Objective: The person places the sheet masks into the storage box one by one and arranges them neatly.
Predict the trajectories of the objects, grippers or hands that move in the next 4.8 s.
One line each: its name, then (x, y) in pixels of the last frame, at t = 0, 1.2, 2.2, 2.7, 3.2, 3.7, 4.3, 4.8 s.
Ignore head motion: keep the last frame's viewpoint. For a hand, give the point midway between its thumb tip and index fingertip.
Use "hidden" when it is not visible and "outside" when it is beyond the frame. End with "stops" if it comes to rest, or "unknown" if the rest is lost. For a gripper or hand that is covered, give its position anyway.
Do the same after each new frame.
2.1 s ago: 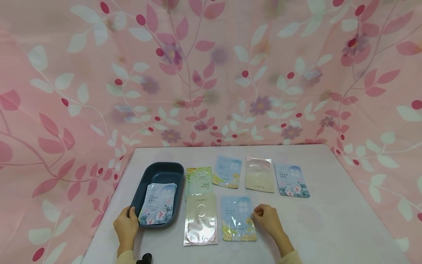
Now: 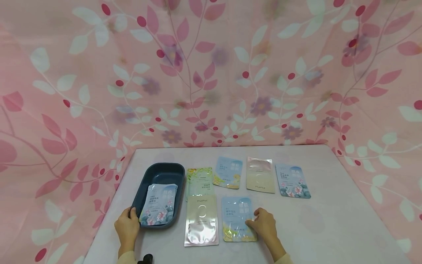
light blue sheet mask with yellow flowers: (239, 219) (239, 218) (238, 202) (228, 192) (222, 187) (207, 182) (197, 181) (188, 184)
right hand: (250, 222) (252, 223) (252, 207) (242, 196) (235, 191) (221, 186) (210, 185) (200, 186)

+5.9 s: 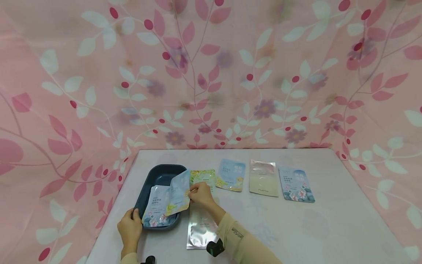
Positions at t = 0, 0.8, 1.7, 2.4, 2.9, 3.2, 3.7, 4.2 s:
light blue sheet mask with yellow flowers: (179, 193) (169, 198) (159, 203) stops
right hand: (187, 194) (175, 200) (169, 210) (166, 211) (165, 212) (166, 210) (173, 207) (187, 211)

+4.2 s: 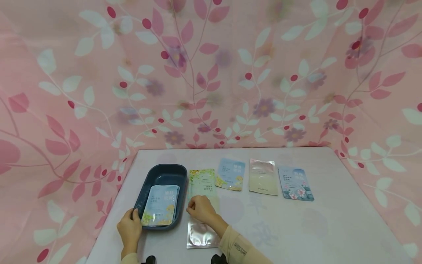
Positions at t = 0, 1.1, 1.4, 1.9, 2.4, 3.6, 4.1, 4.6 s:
cream and pink foil sheet mask: (202, 227) (202, 227) (202, 227) (202, 227) (204, 223) (207, 217) (198, 202) (191, 193)
right hand: (186, 211) (211, 221) (213, 222) (217, 222) (218, 222) (217, 214) (212, 202) (205, 194)

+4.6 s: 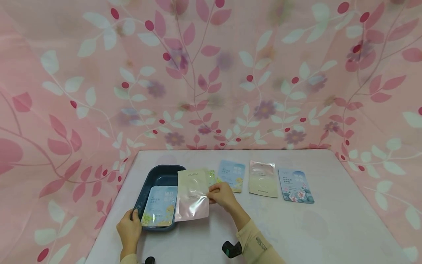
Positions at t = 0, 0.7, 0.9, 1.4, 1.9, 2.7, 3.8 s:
cream and pink foil sheet mask: (193, 194) (184, 190) (183, 189) (179, 190) (175, 192) (171, 194) (163, 200)
right hand: (205, 195) (196, 190) (194, 189) (190, 191) (186, 192) (181, 195) (173, 201)

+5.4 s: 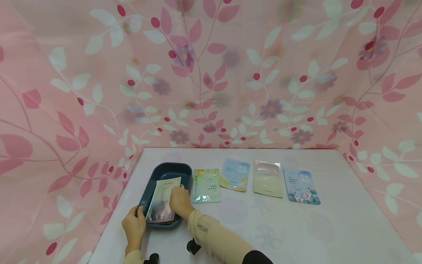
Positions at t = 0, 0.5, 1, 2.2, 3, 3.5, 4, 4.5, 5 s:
right hand: (172, 198) (171, 201) (169, 203) (182, 207) (208, 194) (223, 188) (240, 184) (259, 181) (279, 182)

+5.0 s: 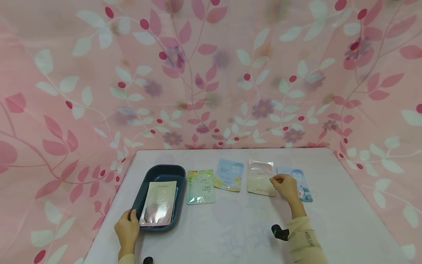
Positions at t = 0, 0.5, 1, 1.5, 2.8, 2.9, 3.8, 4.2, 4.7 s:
right hand: (272, 181) (292, 182) (306, 184) (313, 188) (308, 193) (308, 193) (314, 194) (316, 192) (310, 189)

